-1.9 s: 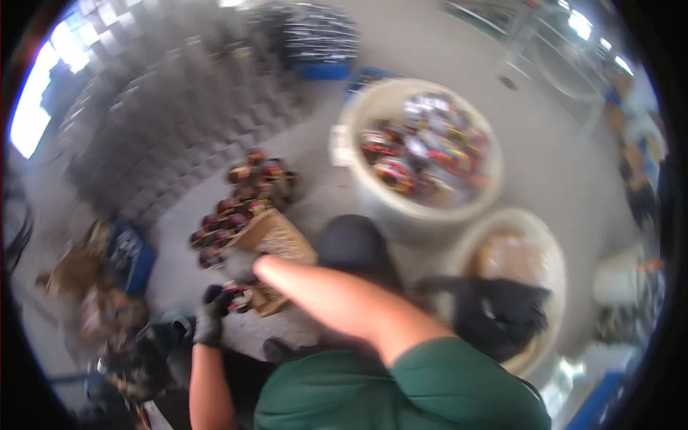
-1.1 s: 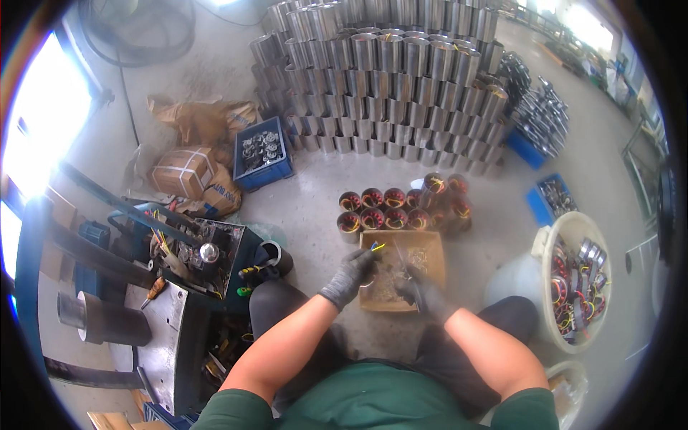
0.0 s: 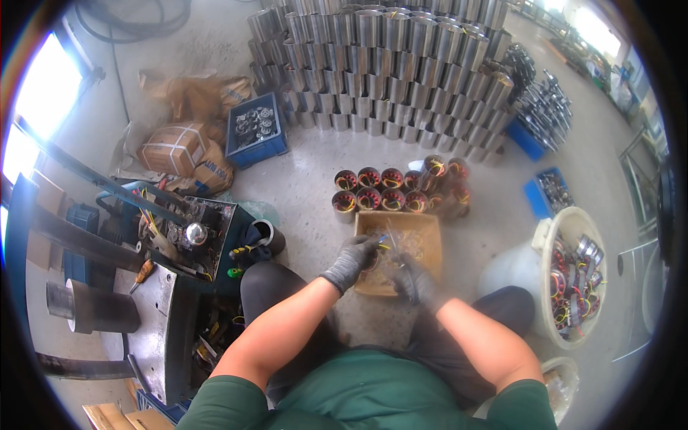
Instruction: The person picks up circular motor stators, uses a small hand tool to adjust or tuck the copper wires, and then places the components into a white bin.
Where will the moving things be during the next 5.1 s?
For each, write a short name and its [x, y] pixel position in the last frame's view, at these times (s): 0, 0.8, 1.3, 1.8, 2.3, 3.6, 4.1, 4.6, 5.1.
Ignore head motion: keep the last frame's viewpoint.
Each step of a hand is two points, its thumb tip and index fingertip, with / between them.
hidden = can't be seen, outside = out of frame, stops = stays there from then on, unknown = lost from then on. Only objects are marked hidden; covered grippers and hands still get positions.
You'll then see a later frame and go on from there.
metal scissors: [400, 261] [399, 270] [406, 262] [397, 262] [408, 258] [604, 230] [598, 248] [494, 223] hidden
round motor stator with colored wires: [369, 261] [381, 259] [381, 260] [377, 250] [374, 258] hidden hidden hidden hidden
round motor stator with colored wires: hidden hidden hidden hidden hidden [580, 251] [589, 252] [462, 224] [409, 233]
left hand: [378, 239]/[379, 245] [387, 250]/[386, 246] [385, 244]/[386, 243] [386, 244]/[382, 241] [381, 244]/[380, 238] [239, 325]/[242, 327] [256, 276]/[258, 275] [410, 233]/[415, 224] [411, 259]/[403, 230]
right hand: [397, 259]/[393, 258] [394, 267]/[393, 273] [399, 269]/[397, 264] [398, 265]/[392, 268] [401, 264]/[402, 266] [598, 237]/[602, 233] [593, 244]/[600, 246] [477, 217]/[474, 202] [434, 223]/[408, 228]

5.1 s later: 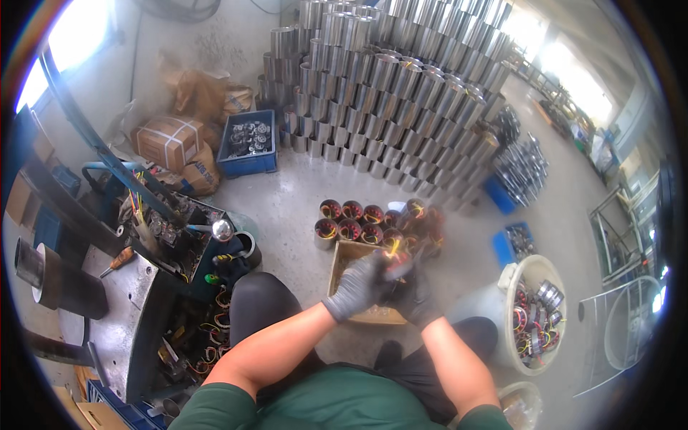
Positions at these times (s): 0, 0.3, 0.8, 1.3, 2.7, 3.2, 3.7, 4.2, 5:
metal scissors: hidden hidden hidden [411, 282] [394, 290] [385, 279] [384, 295] [382, 292] [405, 288]
round motor stator with colored wires: [394, 263] [406, 270] [399, 277] [404, 282] [355, 272] hidden hidden hidden [344, 261]
left hand: [394, 287]/[390, 260] [397, 281]/[385, 255] [388, 267]/[385, 259] [353, 231]/[352, 229] [367, 253]/[370, 258] [369, 265]/[369, 264] [371, 278]/[367, 275] [367, 276]/[365, 272] [345, 238]/[342, 233]
right hand: [419, 257]/[392, 259] [422, 264]/[408, 255] [412, 268]/[398, 264] [411, 272]/[407, 274] [380, 288]/[384, 273] [382, 288]/[379, 285] [380, 302]/[378, 299] [377, 299]/[378, 292] [398, 287]/[399, 276]

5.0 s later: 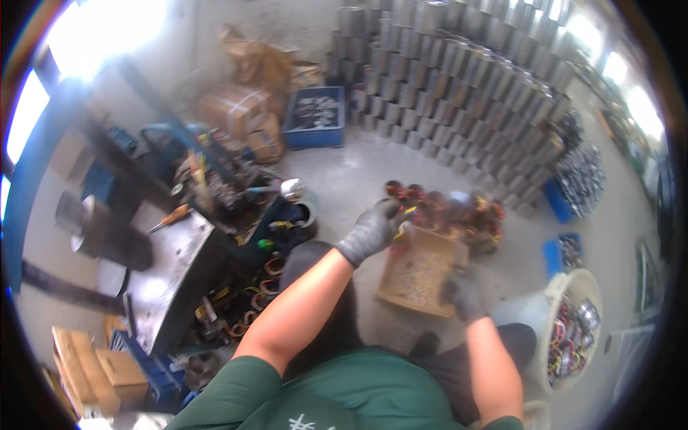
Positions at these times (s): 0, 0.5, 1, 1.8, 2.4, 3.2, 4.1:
metal scissors: [454, 277] [515, 246] hidden hidden [526, 263] [444, 262] hidden
round motor stator with colored wires: [400, 241] [264, 284] hidden hidden hidden hidden hidden
round motor stator with colored wires: hidden hidden hidden hidden [505, 258] [429, 261] [448, 267]
left hand: [404, 217]/[401, 212] [279, 246]/[278, 249] [242, 276]/[253, 278] [274, 236]/[276, 231] [440, 240]/[446, 242] [424, 260]/[423, 246] [415, 227]/[416, 226]
right hand: [448, 275]/[450, 265] [515, 242]/[510, 247] [578, 285]/[574, 285] [564, 325]/[573, 316] [523, 252]/[523, 243] [439, 246]/[427, 252] [464, 255]/[449, 250]

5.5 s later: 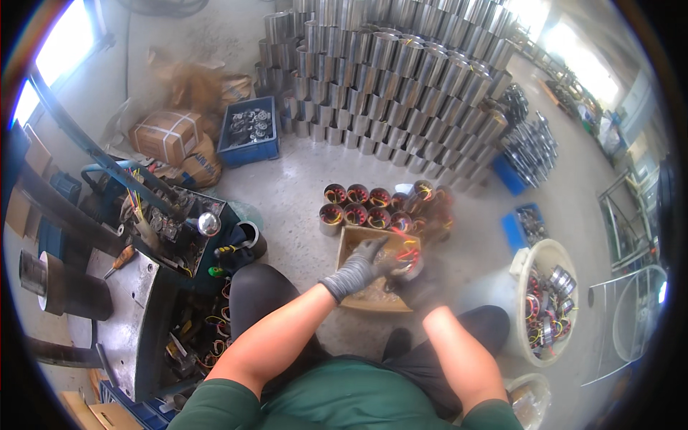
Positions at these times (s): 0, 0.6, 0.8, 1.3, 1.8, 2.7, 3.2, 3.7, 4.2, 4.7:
metal scissors: hidden hidden [404, 270] [390, 269] [391, 276] [379, 280] [414, 261] [461, 234] hidden hidden
round motor stator with colored wires: [404, 261] [380, 269] [362, 259] [363, 273] [365, 282] [364, 286] [318, 214] [219, 322] hidden hidden
left hand: [391, 262]/[384, 235] [373, 236]/[376, 239] [370, 235]/[373, 238] [376, 257]/[377, 257] [374, 267]/[379, 262] [378, 272]/[377, 272] [302, 218]/[309, 206] [212, 301]/[216, 299] [219, 309]/[216, 306] [269, 196]/[273, 190]
right hand: [401, 262]/[399, 254] [396, 260]/[384, 255] [394, 268]/[393, 261] [386, 276]/[385, 274] [390, 284]/[386, 279] [377, 285]/[374, 284] [406, 264]/[405, 257] [459, 232]/[450, 230] [545, 266]/[549, 246] [532, 288]/[545, 272]

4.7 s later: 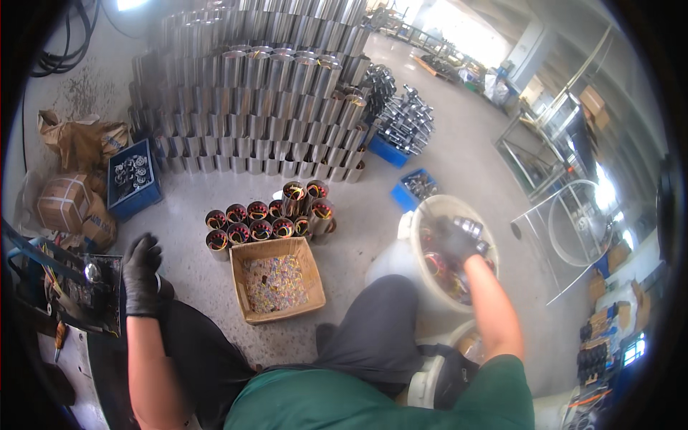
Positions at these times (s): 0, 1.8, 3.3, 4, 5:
metal scissors: hidden [433, 205] [290, 282] [293, 283] [295, 286]
round motor stator with colored wires: hidden [263, 260] [274, 289] stops
left hand: [145, 240]/[148, 233] [259, 262]/[257, 247] [263, 264]/[265, 263] [260, 264]/[265, 263] [266, 265]/[270, 266]
right hand: [429, 245]/[437, 226] [434, 217]/[434, 204] [276, 275]/[281, 272] [275, 274]/[282, 268] [275, 278]/[281, 273]

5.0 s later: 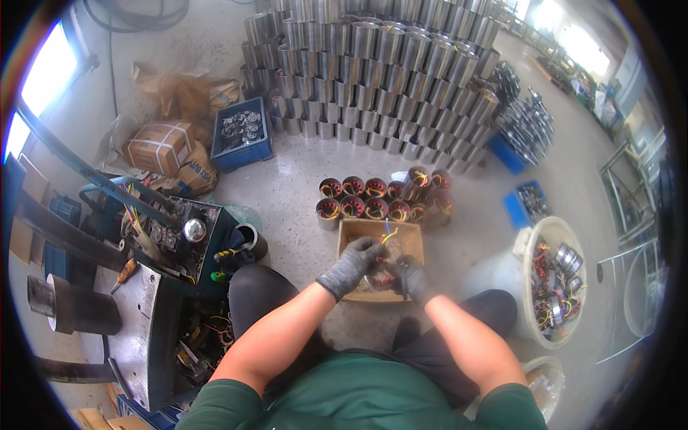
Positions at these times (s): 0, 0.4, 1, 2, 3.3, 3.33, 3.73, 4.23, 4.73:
metal scissors: [403, 274] [403, 253] [398, 263] [396, 267] [389, 275] [389, 275] [406, 267] [439, 231] hidden
round motor stator with colored wires: [381, 275] [367, 264] [360, 270] hidden [363, 270] [363, 270] [333, 228] [233, 317] hidden
left hand: [385, 248]/[387, 249] [371, 243]/[374, 247] [368, 249]/[372, 250] [370, 255]/[368, 254] [369, 251]/[371, 247] [370, 252]/[372, 248] [324, 204]/[328, 204] [224, 287]/[226, 284] [224, 308]/[219, 305]
right hand: [386, 262]/[392, 258] [394, 263]/[394, 257] [395, 278]/[395, 275] [389, 272]/[390, 273] [386, 269]/[383, 282] [386, 269]/[384, 281] [401, 264]/[399, 261] [435, 235]/[431, 233] [521, 222]/[522, 221]

